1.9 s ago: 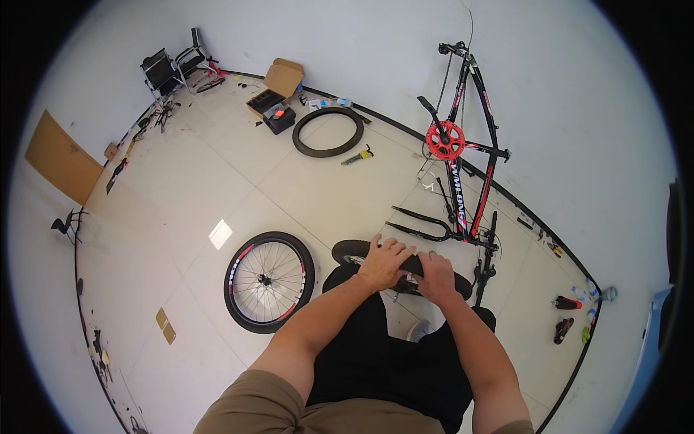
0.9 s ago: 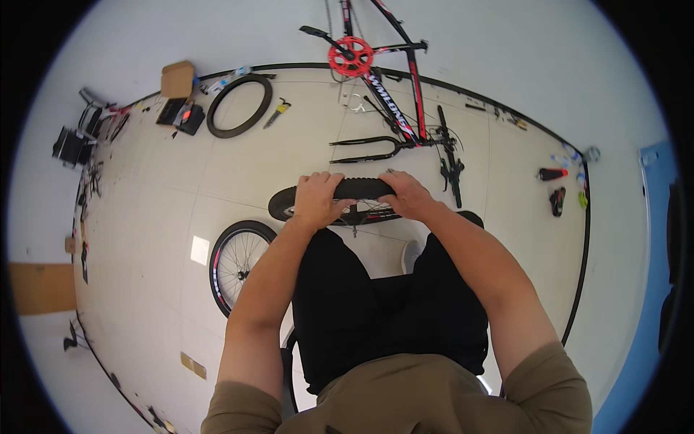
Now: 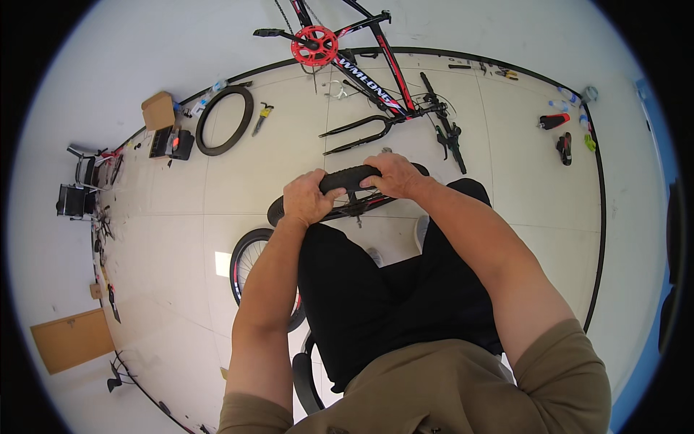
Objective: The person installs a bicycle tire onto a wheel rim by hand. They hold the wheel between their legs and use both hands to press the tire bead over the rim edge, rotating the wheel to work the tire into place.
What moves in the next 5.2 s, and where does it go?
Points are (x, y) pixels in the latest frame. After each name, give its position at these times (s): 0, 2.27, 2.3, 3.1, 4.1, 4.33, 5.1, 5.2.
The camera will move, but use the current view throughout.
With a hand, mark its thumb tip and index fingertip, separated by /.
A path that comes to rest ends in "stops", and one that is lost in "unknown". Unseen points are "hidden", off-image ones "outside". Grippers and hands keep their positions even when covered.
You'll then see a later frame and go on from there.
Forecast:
rear bicycle wheel with black tire: (349, 193) (352, 185) (353, 184) (345, 192) (364, 185) (365, 184) (371, 183) (371, 182)
left hand: (344, 191)/(324, 183) (294, 197)/(294, 174) (295, 197)/(294, 174) (324, 199)/(313, 183) (340, 185)/(328, 169) (342, 183)/(329, 170) (330, 202)/(322, 169) (325, 201)/(318, 168)
right hand: (360, 185)/(368, 170) (360, 173)/(368, 151) (360, 173)/(368, 151) (368, 188)/(364, 168) (356, 181)/(362, 160) stops

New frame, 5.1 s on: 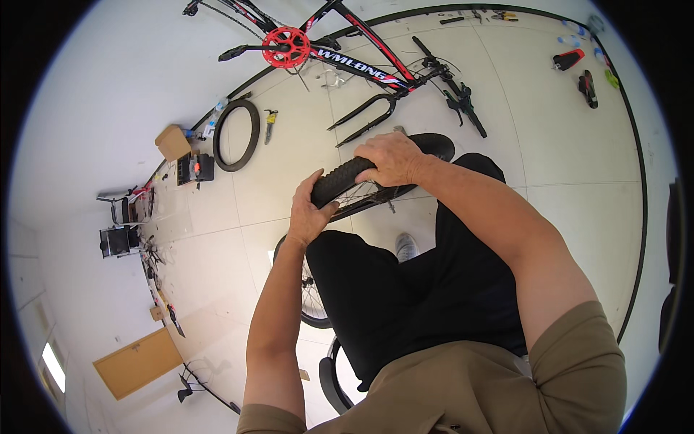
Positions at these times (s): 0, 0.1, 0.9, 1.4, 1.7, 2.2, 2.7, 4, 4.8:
rear bicycle wheel with black tire: (374, 177) (374, 176) (372, 185) (370, 185) (365, 186) (358, 188) (343, 178) (354, 176) (361, 173)
left hand: (338, 205)/(322, 174) (334, 205)/(317, 175) (344, 204)/(327, 178) (351, 212)/(333, 199) (358, 198)/(354, 192) (313, 184)/(334, 178) (343, 163)/(349, 162) (384, 168)/(379, 163) (401, 168)/(399, 167)
right hand: (359, 179)/(363, 157) (359, 180)/(362, 157) (379, 185)/(371, 155) (396, 174)/(383, 145) (392, 171)/(378, 143) (395, 172)/(379, 145) (416, 190)/(413, 152) (401, 193)/(402, 164) (414, 189)/(413, 159)

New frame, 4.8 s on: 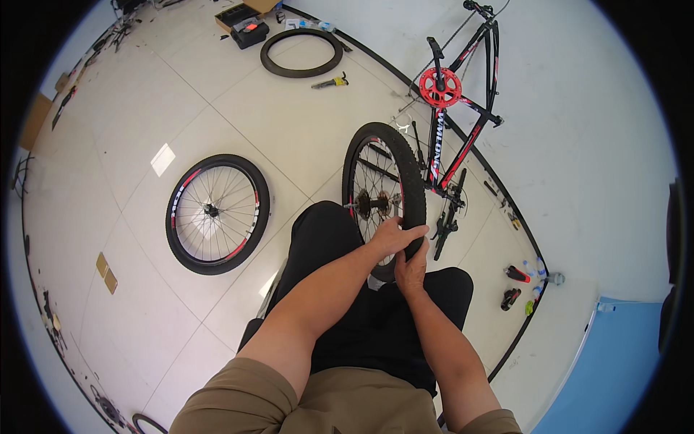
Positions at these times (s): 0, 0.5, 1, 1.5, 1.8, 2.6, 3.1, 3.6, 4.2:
left hand: (426, 234)/(405, 226) (426, 244)/(408, 226) (426, 244)/(407, 225) (426, 243)/(408, 226) (425, 244)/(409, 225) (425, 243)/(407, 226) (426, 243)/(408, 225) (426, 244)/(408, 225) (422, 223)/(415, 204)

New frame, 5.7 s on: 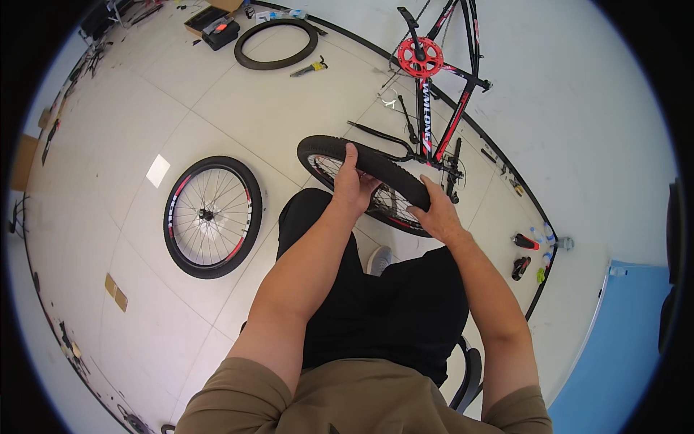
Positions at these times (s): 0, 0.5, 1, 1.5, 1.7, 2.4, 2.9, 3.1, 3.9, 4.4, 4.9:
rear bicycle wheel with black tire: (372, 186) (372, 183) (386, 186) (393, 191) (390, 192) (389, 190) (383, 191) (380, 195) (394, 204) stops
left hand: (351, 144)/(370, 152) (366, 153)/(366, 155) (372, 171)/(369, 143) (366, 182)/(367, 155) (367, 184)/(369, 159) (376, 187)/(381, 160) (377, 192)/(383, 160) (375, 196)/(380, 164) (377, 198)/(381, 175) (376, 189)/(370, 171) (366, 197)/(377, 168)
right hand: (412, 208)/(423, 173) (408, 202)/(415, 176) (426, 202)/(433, 176) (397, 200)/(416, 172) (388, 198)/(403, 176) (383, 190)/(393, 169) (409, 206)/(416, 183) (405, 207)/(409, 189) (399, 205)/(412, 191) (398, 192)/(407, 188) (401, 201)/(413, 182)

